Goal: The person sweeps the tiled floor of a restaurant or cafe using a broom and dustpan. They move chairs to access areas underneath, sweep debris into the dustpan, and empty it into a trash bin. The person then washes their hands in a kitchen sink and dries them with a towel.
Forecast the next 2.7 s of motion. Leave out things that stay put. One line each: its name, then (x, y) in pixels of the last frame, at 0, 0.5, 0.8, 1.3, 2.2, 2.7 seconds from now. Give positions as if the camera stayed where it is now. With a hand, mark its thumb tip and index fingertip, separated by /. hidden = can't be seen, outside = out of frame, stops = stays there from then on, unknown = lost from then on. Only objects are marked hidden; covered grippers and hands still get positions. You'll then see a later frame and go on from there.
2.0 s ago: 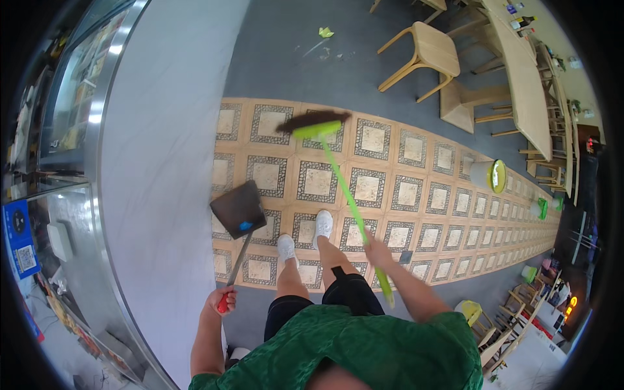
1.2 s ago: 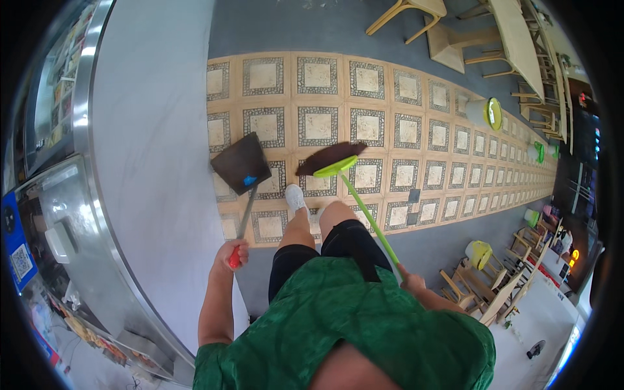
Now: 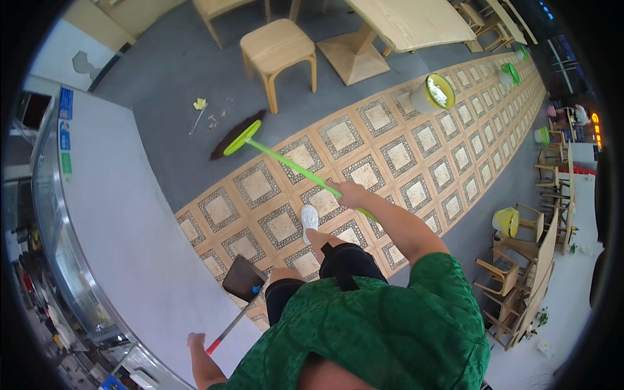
green broom with brown bristles: (288, 163) (366, 155) (366, 142) (368, 136) (357, 127) (351, 153)
square wooden stool: (277, 49) (277, 49) (277, 49) (261, 69) stops
wooden pedestal table: (409, 19) (409, 19) (409, 19) (409, 19) outside outside
left hand: (203, 336)/(196, 337) (218, 168)/(212, 167) (260, 81)/(250, 90) (242, 89)/(239, 93) (351, 8)/(364, 6) outside
right hand: (343, 202)/(329, 182) (408, 229)/(407, 207) (402, 219)/(400, 206) (402, 201)/(401, 195) (350, 182)/(351, 188) (343, 210)/(345, 219)

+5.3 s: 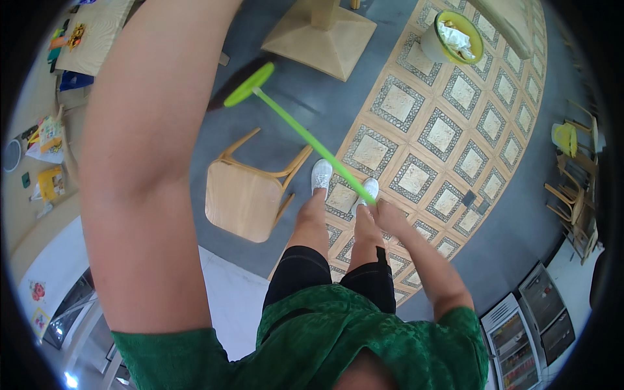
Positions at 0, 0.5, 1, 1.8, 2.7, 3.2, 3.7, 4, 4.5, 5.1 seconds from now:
green broom with brown bristles: (302, 132) (292, 180) (343, 157) (403, 212) (432, 182) (333, 161) (344, 171) (285, 182) (279, 136) (292, 107)
square wooden stool: (244, 199) (244, 199) (244, 199) (244, 199) (247, 195) (267, 253) (289, 282) (278, 272) (271, 256) (275, 253)
wooden pedestal table: (497, 19) (504, 17) (511, 14) (338, 15) (292, 2) stops
right hand: (370, 206)/(379, 211) (355, 220)/(362, 237) (381, 232)/(391, 242) (430, 295)/(428, 311) (498, 248)/(508, 247) (418, 182)/(429, 172) (434, 206)/(449, 194) (357, 207)/(375, 201) (333, 173)/(339, 162) (343, 162)/(351, 159)

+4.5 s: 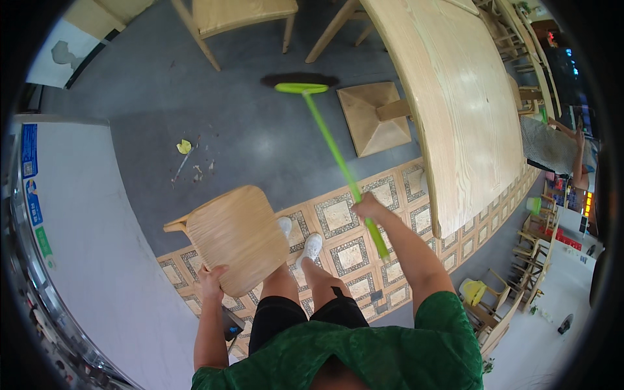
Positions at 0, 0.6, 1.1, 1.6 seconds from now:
green broom with brown bristles: (334, 151) (368, 144) (367, 114) (326, 192)
square wooden stool: (237, 240) (242, 239) (238, 248) (254, 213)
left hand: (225, 269)/(218, 259) (231, 268)/(223, 257) (227, 276)/(220, 265) (235, 240)/(228, 228)
right hand: (352, 208)/(360, 204) (372, 205)/(375, 207) (370, 165)/(374, 161) (368, 279)/(376, 272)

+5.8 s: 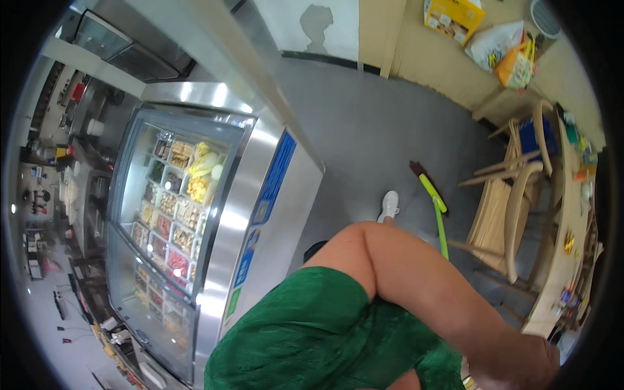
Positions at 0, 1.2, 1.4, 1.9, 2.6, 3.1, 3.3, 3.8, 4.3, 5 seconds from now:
green broom with brown bristles: (440, 222) (281, 50) (250, 51) (303, 48) (323, 44) (347, 37) (288, 45) (266, 78) (363, 93) (380, 65)
right hand: (447, 281)/(442, 282) (321, 53)/(313, 50) (274, 51)/(270, 52) (342, 48)/(335, 47) (365, 45)/(359, 45) (390, 24)/(380, 26) (327, 34)/(316, 33) (294, 76)/(287, 76) (422, 77)/(403, 78) (416, 75)/(407, 70)

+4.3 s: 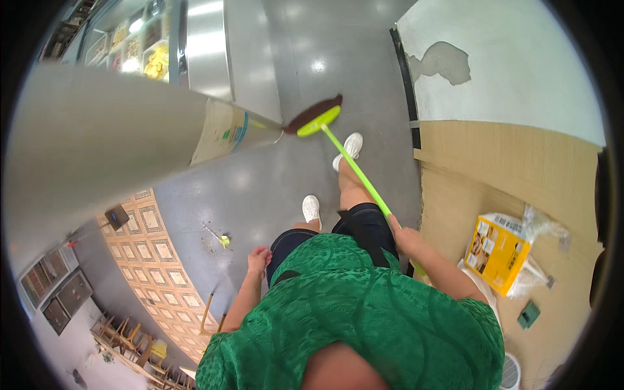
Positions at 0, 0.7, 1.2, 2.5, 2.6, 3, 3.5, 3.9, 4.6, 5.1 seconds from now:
green broom with brown bristles: (356, 171) (409, 170) (419, 258) (313, 230) (292, 234) (244, 290) (401, 294) (387, 291) (250, 267) (244, 287)
left hand: (268, 251)/(269, 249) (261, 277)/(261, 276) (293, 268)/(292, 264) (286, 299)/(283, 297) (266, 305)/(264, 303) (250, 356)/(246, 352) (372, 346)/(375, 338) (375, 295)/(383, 294) (407, 241)/(406, 241) (348, 334)/(347, 321)
right hand: (400, 239)/(393, 214) (410, 218)/(415, 203) (413, 307)/(419, 292) (301, 223)/(304, 222) (279, 233)/(283, 232) (231, 273)/(235, 273) (380, 268)/(381, 267) (363, 299)/(367, 296) (218, 275)/(223, 273) (238, 271)/(233, 272)

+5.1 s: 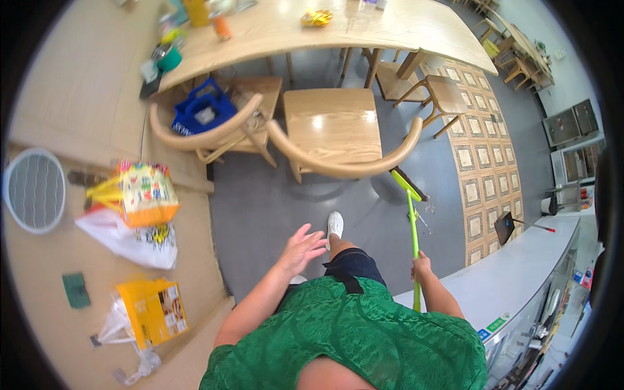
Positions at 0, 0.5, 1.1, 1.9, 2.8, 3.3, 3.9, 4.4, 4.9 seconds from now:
green broom with brown bristles: (413, 229) (399, 205) (405, 220) (361, 259) (372, 246) (375, 251) (393, 252) (361, 219) (350, 217)
wooden chair with curved backrest: (333, 129) (338, 116) (330, 79) (328, 84) (332, 87) stops
wooden chair with curved backrest and blue bag: (229, 119) (229, 119) (229, 119) (229, 119) (229, 119) (229, 119) (229, 119) (226, 116) (231, 104)
left hand: (314, 234)/(310, 226) (341, 155)/(344, 159) (328, 80)/(332, 87) (331, 74)/(336, 83) (254, 187)/(255, 186) (252, 201)/(252, 198) (265, 201)/(255, 195) (200, 137)/(207, 144) (226, 108)/(230, 110)
right hand: (415, 261)/(420, 251) (402, 224)/(406, 218) (393, 256)/(399, 254) (338, 304)/(345, 301) (343, 262)/(354, 263) (350, 271)/(357, 273) (378, 288)/(385, 283) (370, 270)/(376, 260) (355, 280)/(359, 274)

